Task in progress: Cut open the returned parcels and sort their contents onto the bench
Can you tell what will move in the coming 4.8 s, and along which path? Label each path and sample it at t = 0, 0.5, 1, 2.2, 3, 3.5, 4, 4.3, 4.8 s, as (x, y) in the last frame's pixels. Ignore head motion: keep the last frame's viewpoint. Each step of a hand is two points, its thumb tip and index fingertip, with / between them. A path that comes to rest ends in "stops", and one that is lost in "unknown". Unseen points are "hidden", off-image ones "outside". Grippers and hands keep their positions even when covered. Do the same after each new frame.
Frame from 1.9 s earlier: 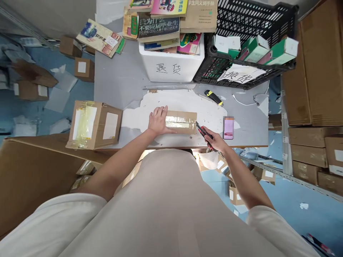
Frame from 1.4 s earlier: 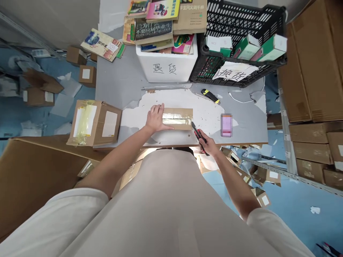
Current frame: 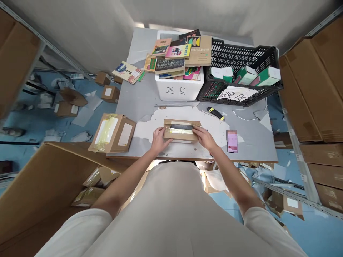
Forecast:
small taped cardboard box: (182, 131) (182, 131) (182, 134) (180, 136) (180, 134) (180, 133) (194, 115) stops
paperback with orange title and man on cover: hidden hidden hidden hidden hidden (180, 128) (186, 107) (171, 115) (177, 121)
white foam wrapping sleeve: (182, 127) (182, 127) (182, 127) (182, 127) (174, 130) (174, 129) (177, 108) (148, 119) (159, 125)
left hand: (172, 140)/(166, 128) (167, 141)/(171, 138) (172, 145)/(173, 145) (171, 149)/(161, 126) unknown
right hand: (198, 134)/(191, 130) (197, 130)/(191, 125) (187, 140)/(190, 127) (206, 135)/(202, 131) (192, 130)/(188, 127) (194, 128)/(187, 124) (212, 119)/(208, 109) (166, 154)/(161, 140) (187, 137)/(184, 128)

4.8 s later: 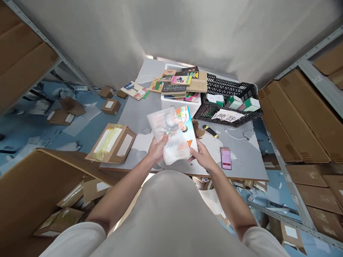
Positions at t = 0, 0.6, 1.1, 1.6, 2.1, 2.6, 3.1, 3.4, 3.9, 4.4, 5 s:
paperback with orange title and man on cover: (181, 133) (191, 131) (198, 132) (194, 153) (187, 122) (185, 114) (178, 118) (182, 123) (188, 129) (187, 129) (189, 114)
white foam wrapping sleeve: (169, 134) (146, 138) (151, 149) (141, 142) stops
left hand: (168, 136)/(171, 131) (131, 137)/(128, 135) (143, 156)/(138, 142) (177, 144)/(180, 139) (174, 132)/(175, 130) (174, 125)/(172, 120) (171, 123)/(172, 118) (173, 128)/(172, 121) (178, 132)/(181, 128) (168, 133)/(175, 134) (178, 125)/(178, 121)
right hand: (188, 148)/(185, 141) (203, 144)/(202, 136) (210, 144)/(208, 135) (202, 137)/(197, 134) (198, 132)/(192, 125) (192, 124)/(194, 117) (190, 128)/(196, 116) (196, 129)/(194, 124) (198, 130)/(193, 122) (202, 114)/(200, 113) (199, 126)/(198, 121)

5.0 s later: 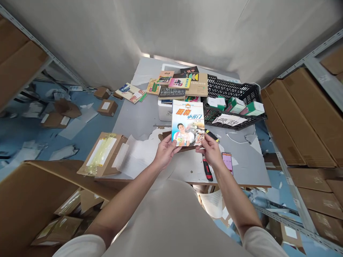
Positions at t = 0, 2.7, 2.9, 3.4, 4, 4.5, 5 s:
small taped cardboard box: (182, 148) outside outside (252, 243) hidden hidden hidden
cardboard box with yellow tape and white labels: (104, 155) (104, 155) (104, 155) (104, 155) (104, 155) (103, 156) (149, 151)
paperback with orange title and man on cover: (188, 124) hidden hidden (200, 86) stops
white foam wrapping sleeve: (135, 156) outside outside (259, 219) hidden hidden hidden
left hand: (177, 140)/(177, 133) (262, 244)/(257, 237) (258, 240)/(254, 236) (246, 205)/(240, 196) (128, 187)/(125, 184) (82, 179)/(93, 171) unknown
right hand: (200, 140)/(198, 132) outside outside outside (198, 172)/(197, 168) (113, 142)/(121, 132) (165, 156)/(169, 154)

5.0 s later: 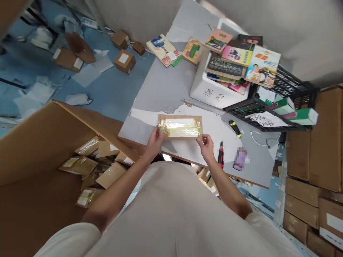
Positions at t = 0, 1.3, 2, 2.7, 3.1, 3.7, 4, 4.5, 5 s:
cardboard box with yellow tape and white labels: (180, 127) (210, 146) (204, 145) (210, 143) (205, 144) (210, 144) (205, 145) (203, 146) (213, 145)
right hand: (197, 138)/(199, 136) (219, 155)/(217, 150) (208, 160)/(211, 152) (215, 154)/(218, 145) (209, 156)/(216, 144) (221, 151)/(218, 148) (219, 149)/(214, 145) (207, 161)/(211, 151) (223, 150)/(216, 155)

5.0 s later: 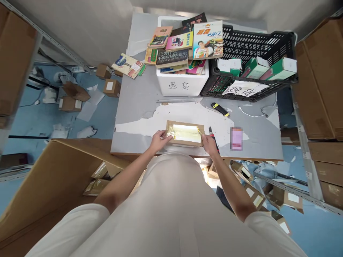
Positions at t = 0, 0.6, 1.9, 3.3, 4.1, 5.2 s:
red and black utility knife: (213, 138) (211, 134) (179, 132) (225, 140) (215, 136) (209, 146)
left hand: (170, 137)/(168, 135) (170, 135)/(164, 127) (176, 141)/(179, 139) (180, 143)/(181, 134) (185, 143)/(181, 121) (187, 140)/(180, 122)
right hand: (202, 135)/(201, 142) (208, 133)/(205, 134) (188, 135)/(175, 131) (228, 147)/(225, 137) (215, 141)/(212, 132) (212, 153)/(211, 143)

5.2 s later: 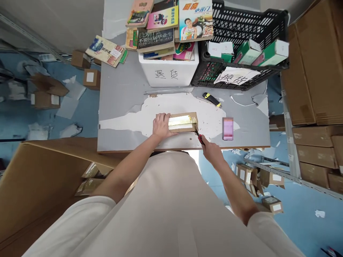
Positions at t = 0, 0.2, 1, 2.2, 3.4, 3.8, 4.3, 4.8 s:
cardboard box with yellow tape and white labels: (178, 123) (177, 119) (176, 118) (169, 119) (169, 118) (168, 118) (168, 130) (169, 131)
red and black utility knife: (200, 139) (211, 137) (198, 138) (196, 128) (207, 122) (190, 126) (191, 133) (191, 140)
left hand: (178, 134)/(170, 116) (180, 131)/(167, 113) (170, 118)/(163, 107) (172, 127)/(166, 110) (170, 125)/(164, 109) (156, 131)/(152, 123) (152, 131)/(154, 131) (156, 145)/(155, 135)
right hand: (204, 146)/(203, 135) (207, 144)/(211, 133) (194, 138)/(194, 137) (196, 131)/(197, 120) (200, 131)/(208, 119) (188, 125)/(191, 123) (187, 134)/(191, 130) (185, 144)/(189, 139)

